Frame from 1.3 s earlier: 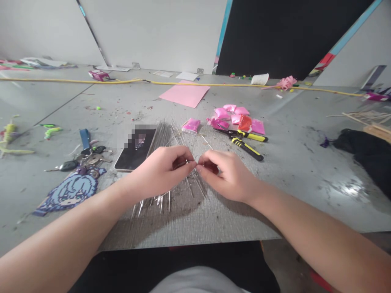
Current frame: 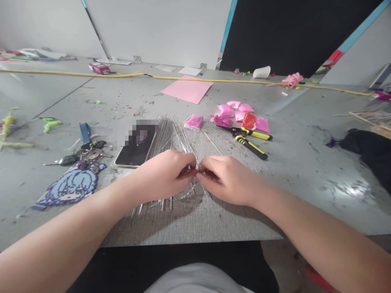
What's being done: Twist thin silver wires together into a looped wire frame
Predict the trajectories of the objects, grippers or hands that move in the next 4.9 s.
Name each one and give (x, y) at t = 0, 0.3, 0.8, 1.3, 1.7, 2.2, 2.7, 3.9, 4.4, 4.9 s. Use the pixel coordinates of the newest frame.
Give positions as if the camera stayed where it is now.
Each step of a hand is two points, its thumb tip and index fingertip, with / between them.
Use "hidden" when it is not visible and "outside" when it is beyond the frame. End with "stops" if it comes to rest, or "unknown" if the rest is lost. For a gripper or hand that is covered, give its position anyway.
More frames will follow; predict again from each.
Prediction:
twisted silver wire loop frame: (185, 181) (185, 182) (184, 191) (189, 187) (198, 183) (195, 180) (191, 176) (192, 173) (191, 177) (192, 171)
left hand: (192, 174)/(187, 179) (194, 173)/(187, 178) (198, 171)/(188, 177) (200, 163)/(194, 169) (202, 166)/(194, 172) (200, 159)/(189, 169) (199, 160)/(189, 169) (196, 169)/(188, 175) (197, 167)/(190, 174) (197, 165)/(192, 171)
right hand: (200, 176)/(210, 179) (200, 178)/(211, 181) (200, 178)/(206, 181) (201, 170)/(207, 176) (205, 163)/(210, 169) (206, 162)/(211, 168) (206, 163)/(211, 169) (200, 171)/(210, 176) stops

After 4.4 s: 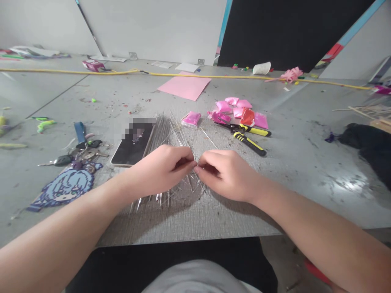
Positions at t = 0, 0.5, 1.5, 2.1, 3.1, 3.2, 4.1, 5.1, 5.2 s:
twisted silver wire loop frame: (188, 175) (189, 168) (183, 184) (184, 182) (187, 160) (187, 160) (188, 163) (188, 156) (188, 156)
left hand: (194, 164)/(187, 172) (194, 162)/(189, 168) (193, 170)/(186, 177) (194, 169)/(186, 175) (196, 156)/(185, 166) stops
right hand: (198, 170)/(207, 175) (199, 168)/(207, 172) (198, 176)/(206, 179) (197, 176)/(205, 179) (202, 160)/(206, 163) (202, 161)/(206, 164) (201, 163)/(205, 165) (205, 157)/(200, 149) (207, 156)/(201, 149)

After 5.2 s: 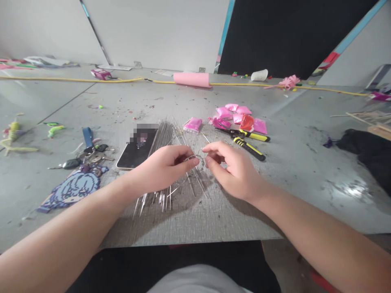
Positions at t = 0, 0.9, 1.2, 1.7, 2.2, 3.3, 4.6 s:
left hand: (199, 161)/(188, 169) (201, 166)/(186, 175) (201, 164)/(187, 173) (201, 163)/(188, 172) (202, 162)/(189, 173) (202, 165)/(194, 176) (201, 161)/(193, 174)
right hand: (208, 160)/(203, 154) (207, 163)/(204, 163) (209, 161)/(206, 164) (207, 160)/(205, 162) (208, 161)/(206, 162) (207, 165)/(214, 179) (207, 155)/(214, 164)

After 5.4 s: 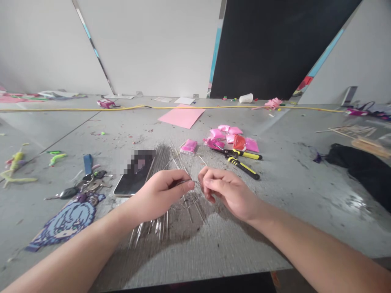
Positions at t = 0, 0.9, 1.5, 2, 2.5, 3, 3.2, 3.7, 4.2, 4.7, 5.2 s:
twisted silver wire loop frame: (185, 189) (189, 206) (189, 192) (188, 192) (188, 189) (190, 208) (187, 213) (185, 203) (184, 212) (184, 214) (182, 219)
left hand: (194, 182)/(188, 195) (198, 186)/(192, 204) (194, 189)/(190, 200) (193, 193)/(193, 200) (194, 187)/(186, 201) (198, 186)/(192, 203) (199, 189)/(195, 209) (196, 180)/(193, 196) (197, 187)/(192, 209) (198, 190)/(191, 211) (199, 194)/(187, 215)
right hand: (205, 182)/(209, 196) (207, 194)/(201, 190) (206, 210)/(200, 187) (201, 201)/(201, 194) (208, 195)/(202, 190) (203, 202)/(205, 205) (205, 201)/(203, 204) (203, 187)/(203, 188) (206, 181)/(201, 190) (204, 187)/(203, 191) (203, 197)/(202, 195)

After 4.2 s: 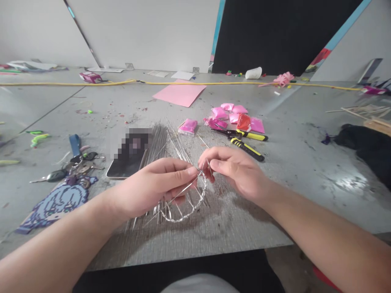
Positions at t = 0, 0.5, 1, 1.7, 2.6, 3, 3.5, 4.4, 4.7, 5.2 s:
twisted silver wire loop frame: (183, 195) (183, 198) (180, 204) (182, 195) (185, 178) (191, 183) (195, 185) (184, 180) (184, 179) (190, 183)
left hand: (198, 169)/(193, 192) (199, 172)/(191, 194) (201, 176)/(186, 199) (201, 168)/(192, 191) (199, 179)/(191, 180) (195, 185)/(192, 184) (194, 186)/(192, 185) (193, 181)/(193, 186) (190, 183)/(192, 187) (197, 189)/(196, 189)
right hand: (208, 162)/(202, 172) (207, 169)/(205, 173) (205, 180)/(204, 178) (203, 170)/(202, 174) (206, 176)/(209, 181) (208, 181)/(209, 181) (209, 189)/(210, 186) (206, 178)/(200, 178) (204, 168)/(202, 177) (204, 174)/(203, 181)

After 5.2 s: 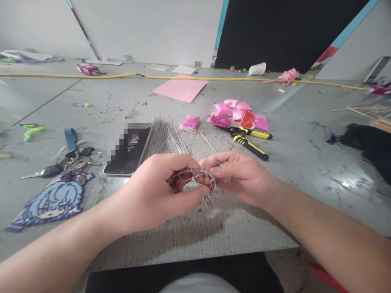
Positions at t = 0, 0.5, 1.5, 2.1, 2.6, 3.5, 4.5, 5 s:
twisted silver wire loop frame: (192, 181) (185, 174) (192, 191) (188, 182) (190, 184) (185, 176) (181, 167) (180, 170)
left hand: (201, 189)/(199, 188) (199, 171)/(198, 181) (205, 176)/(192, 190) (201, 172)/(188, 181) (203, 169)/(190, 178) (198, 163)/(189, 171) (195, 163)/(186, 169) (194, 154)/(182, 162)
right hand: (208, 173)/(207, 181) (209, 179)/(202, 170) (202, 188)/(203, 193) (202, 186)/(204, 191) (204, 186)/(210, 193) (215, 187)/(232, 183) (218, 160)/(225, 160) (210, 183)/(219, 183)

